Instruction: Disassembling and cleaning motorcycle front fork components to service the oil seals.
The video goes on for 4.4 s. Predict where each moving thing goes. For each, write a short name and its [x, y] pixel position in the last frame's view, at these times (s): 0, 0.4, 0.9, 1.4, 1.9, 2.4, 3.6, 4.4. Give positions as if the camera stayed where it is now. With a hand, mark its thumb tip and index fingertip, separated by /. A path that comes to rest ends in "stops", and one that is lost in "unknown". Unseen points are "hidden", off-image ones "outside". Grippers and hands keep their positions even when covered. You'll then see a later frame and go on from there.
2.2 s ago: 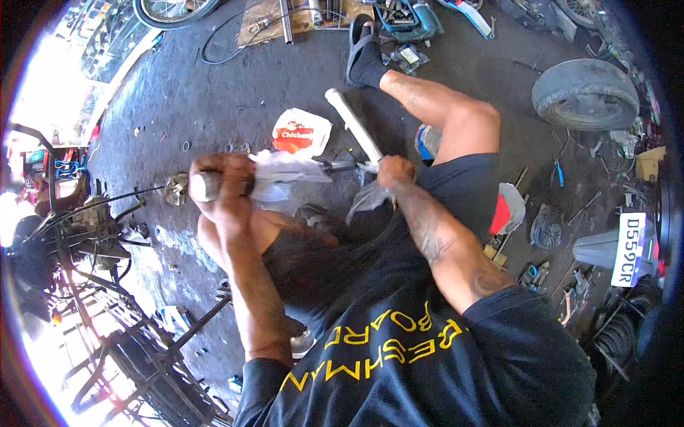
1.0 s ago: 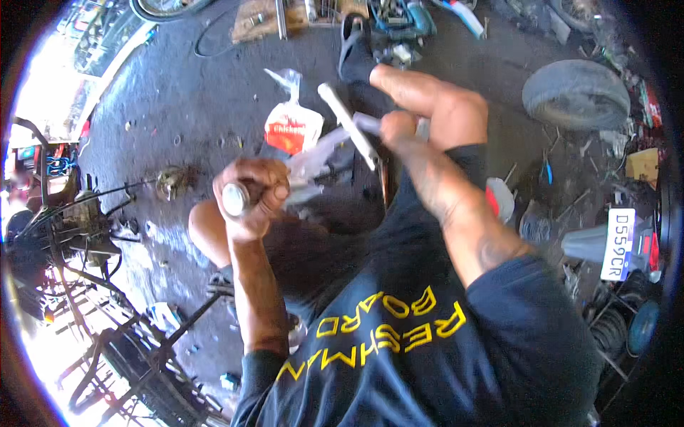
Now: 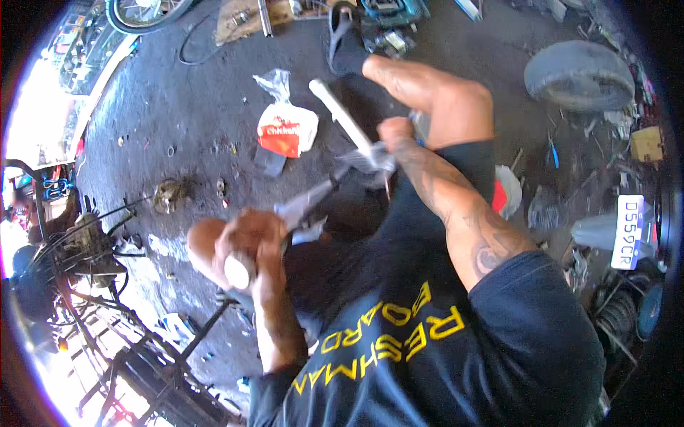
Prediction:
chrome inner fork tube: [274, 226] [224, 232] [254, 182] [318, 127] [317, 115] [314, 90] [357, 107] [447, 70]
thin metal damper rod: hidden hidden hidden hidden hidden hidden [219, 213] [261, 185]
whitish plastic wrapping sleeve: [299, 211] [245, 219] [243, 183] [289, 115] hidden hidden hidden hidden
crumpled clear plastic scrap: [369, 160] [344, 127] [330, 115] stops
left hand: [257, 241]/[254, 246] [205, 229]/[194, 223] [295, 163]/[282, 164] [339, 153]/[313, 131] [338, 147]/[313, 132] [337, 147]/[319, 132] [346, 127]/[338, 107] [276, 195]/[269, 202]
right hand: [372, 153]/[369, 149] [327, 169]/[299, 146] [297, 192]/[285, 178] [280, 161]/[274, 119] outside [429, 109]/[428, 68] [450, 33]/[440, 39] [456, 17]/[441, 23]

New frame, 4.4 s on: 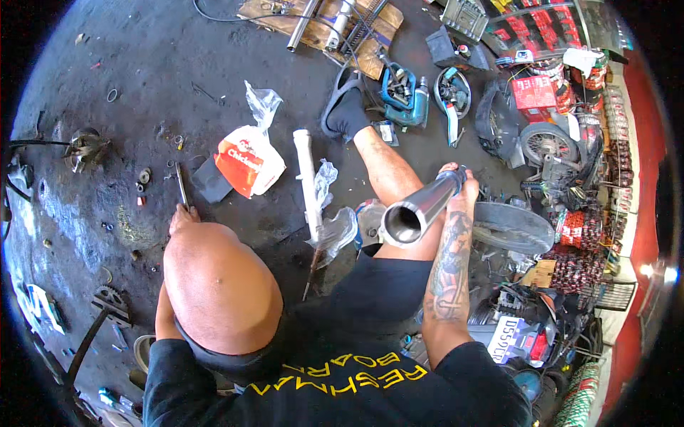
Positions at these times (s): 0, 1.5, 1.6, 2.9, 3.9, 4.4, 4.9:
chrome inner fork tube: [431, 200] [112, 239] [155, 347] [417, 373] [476, 259] [453, 208] [435, 229]
thin metal damper rod: [182, 187] hidden hidden hidden [311, 215] [310, 166] [313, 169]
right hand: [467, 168]/[455, 167] [281, 181]/[260, 183] [242, 218]/[217, 221] [489, 390]/[493, 368] [567, 297]/[562, 298] [539, 258]/[541, 254] [528, 284]/[520, 278]

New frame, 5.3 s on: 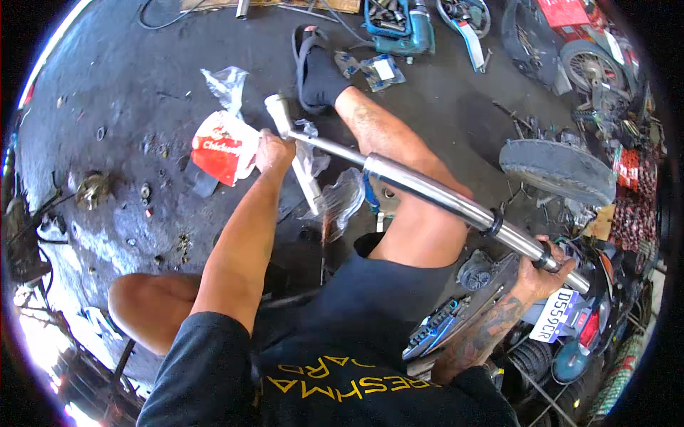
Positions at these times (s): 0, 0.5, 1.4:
chrome inner fork tube: [470, 211] [468, 223] [460, 192]
silver outer fork leg: [298, 156] [292, 163] [212, 230]
left hand: [296, 137]/[269, 136] [290, 138]/[282, 138] [232, 223]/[222, 213]
right hand: [574, 262]/[563, 262] [567, 261]/[553, 262] [538, 225]/[529, 232]

